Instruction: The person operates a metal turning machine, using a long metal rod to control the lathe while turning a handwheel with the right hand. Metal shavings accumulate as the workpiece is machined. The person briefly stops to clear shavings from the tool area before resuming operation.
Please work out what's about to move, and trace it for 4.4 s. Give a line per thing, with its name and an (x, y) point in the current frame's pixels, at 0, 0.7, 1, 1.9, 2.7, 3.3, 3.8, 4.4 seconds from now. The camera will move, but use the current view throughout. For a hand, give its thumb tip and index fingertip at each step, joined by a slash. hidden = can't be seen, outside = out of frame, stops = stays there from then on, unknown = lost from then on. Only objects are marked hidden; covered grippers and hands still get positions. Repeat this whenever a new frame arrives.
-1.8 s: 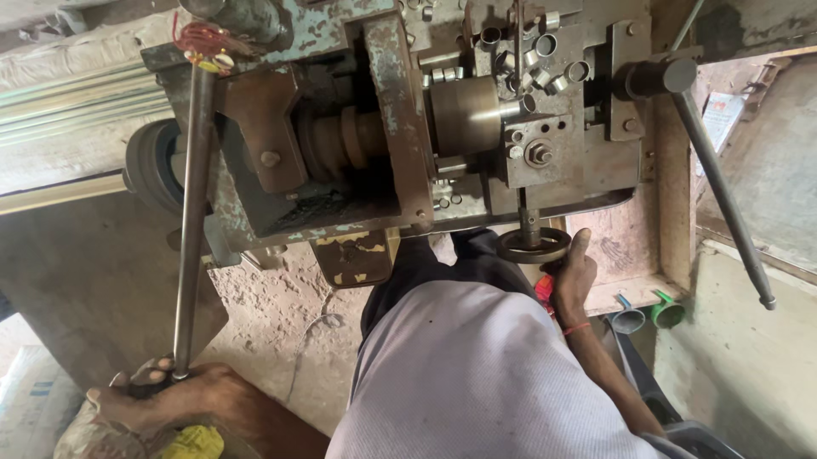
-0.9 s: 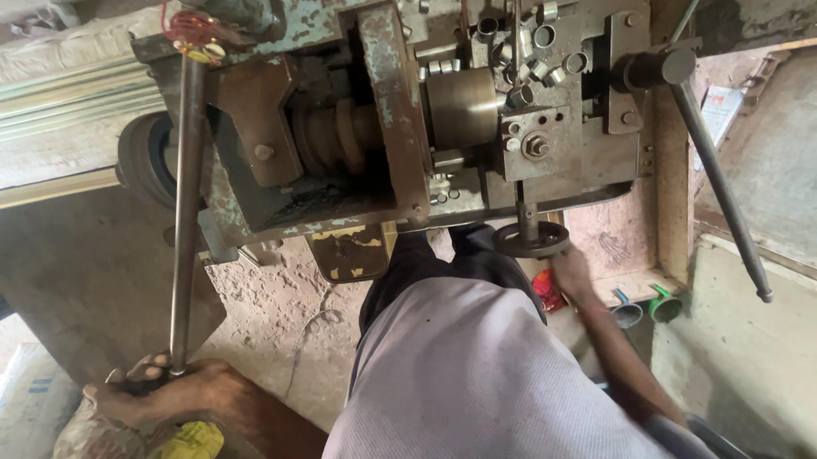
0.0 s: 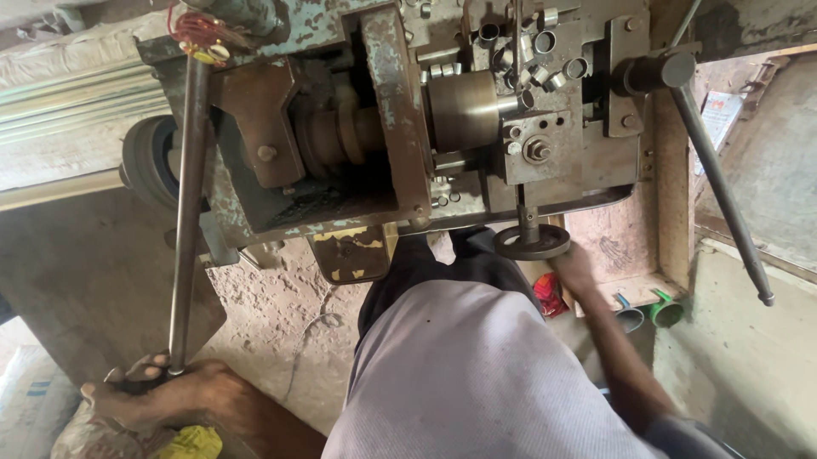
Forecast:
right hand: (538, 251)/(532, 241) (592, 229)/(555, 258) (591, 230)/(557, 258) (519, 247)/(521, 236) (570, 236)/(542, 257) (595, 226)/(562, 263) (546, 249)/(541, 254) (502, 264)/(506, 246)

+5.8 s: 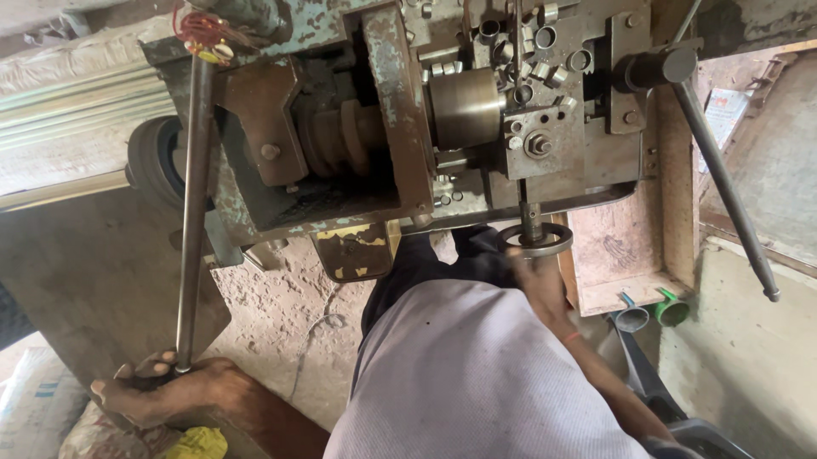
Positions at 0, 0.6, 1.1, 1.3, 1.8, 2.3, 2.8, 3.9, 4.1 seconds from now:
right hand: (512, 249)/(514, 253) (515, 254)/(508, 240) (539, 250)/(537, 242) (509, 253)/(511, 248) (590, 227)/(554, 254) (539, 246)/(529, 257) (525, 269)/(528, 257) (577, 230)/(544, 243) (591, 223)/(551, 246)

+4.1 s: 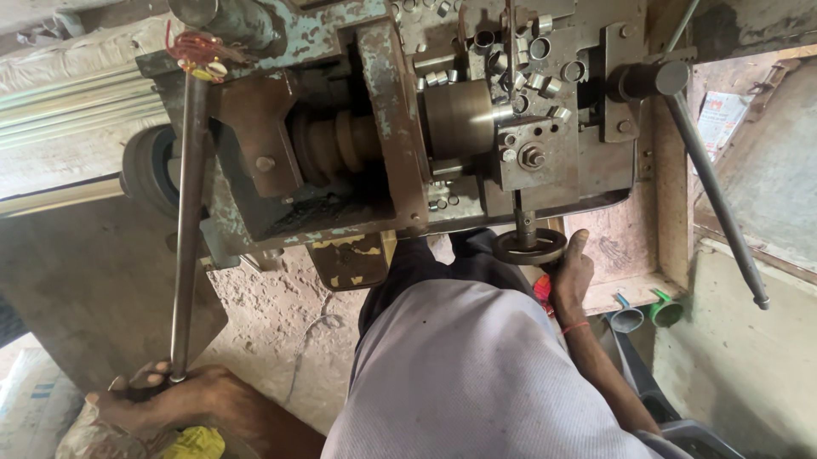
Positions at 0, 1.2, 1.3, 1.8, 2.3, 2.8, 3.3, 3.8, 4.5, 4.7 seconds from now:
right hand: (587, 233)/(548, 254) (511, 253)/(515, 248) (518, 247)/(507, 234) (519, 254)/(522, 247) (588, 237)/(546, 252) (560, 244)/(539, 276) (533, 272)/(525, 267) (515, 271)/(504, 253) (574, 241)/(542, 263) (587, 230)/(552, 264)

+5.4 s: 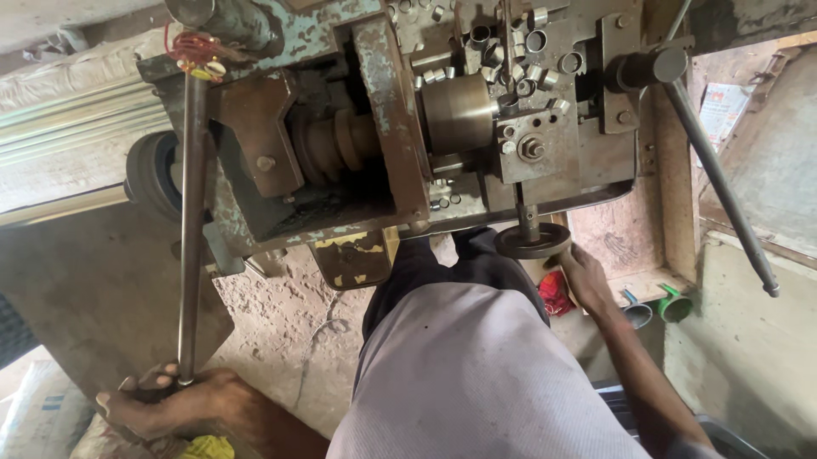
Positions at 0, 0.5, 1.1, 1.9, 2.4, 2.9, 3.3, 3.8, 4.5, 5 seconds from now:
right hand: (551, 249)/(543, 254) (520, 252)/(514, 241) (522, 246)/(512, 248) (573, 229)/(550, 263) (543, 254)/(538, 267) (523, 243)/(511, 237) (505, 251)/(511, 240) (586, 224)/(549, 251) (515, 243)/(517, 238) (525, 248)/(501, 241)

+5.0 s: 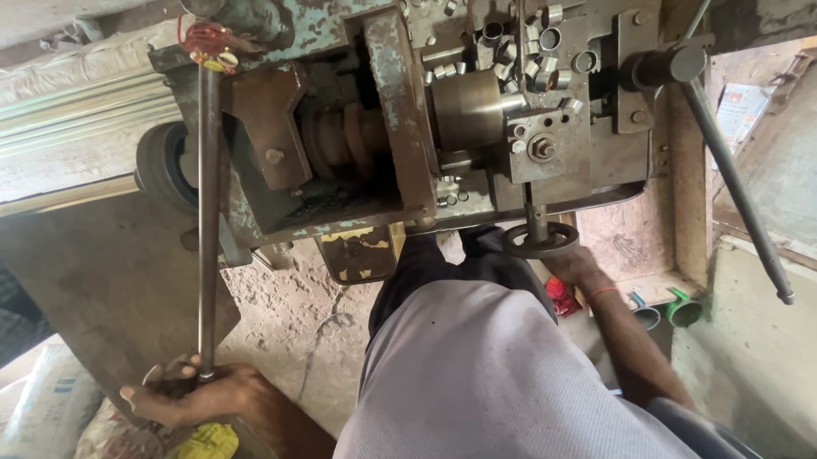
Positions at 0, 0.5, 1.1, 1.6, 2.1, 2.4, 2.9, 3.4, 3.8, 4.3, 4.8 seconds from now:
left hand: (120, 399)/(157, 376) (110, 390)/(141, 374) (111, 387)/(144, 373) (115, 384)/(144, 372) (114, 380)/(139, 367) (128, 388)/(158, 371) (113, 384)/(144, 371) (115, 384)/(142, 372) (114, 389)/(141, 376) (114, 387)/(143, 375) (132, 394)/(162, 375)
right hand: (537, 249)/(512, 242) (541, 250)/(540, 238) (602, 230)/(563, 257) (577, 237)/(558, 270) (550, 264)/(551, 275) (531, 249)/(523, 235) (544, 251)/(542, 234) (603, 226)/(563, 241) (607, 224)/(572, 262) (534, 247)/(527, 243) (531, 241)/(513, 233)

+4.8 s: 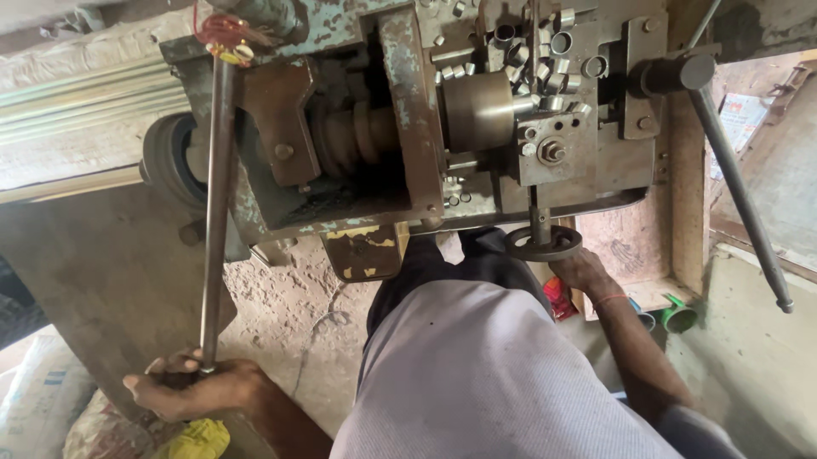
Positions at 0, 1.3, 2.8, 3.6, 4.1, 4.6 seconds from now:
left hand: (128, 389)/(159, 371) (117, 381)/(149, 369) (109, 382)/(140, 366) (113, 383)/(141, 369) (111, 387)/(135, 373) (104, 389)/(140, 377)
right hand: (531, 245)/(514, 237) (620, 232)/(580, 267) (524, 261)/(526, 256) (600, 235)/(570, 270) (559, 257)/(555, 262) (524, 261)/(523, 246)

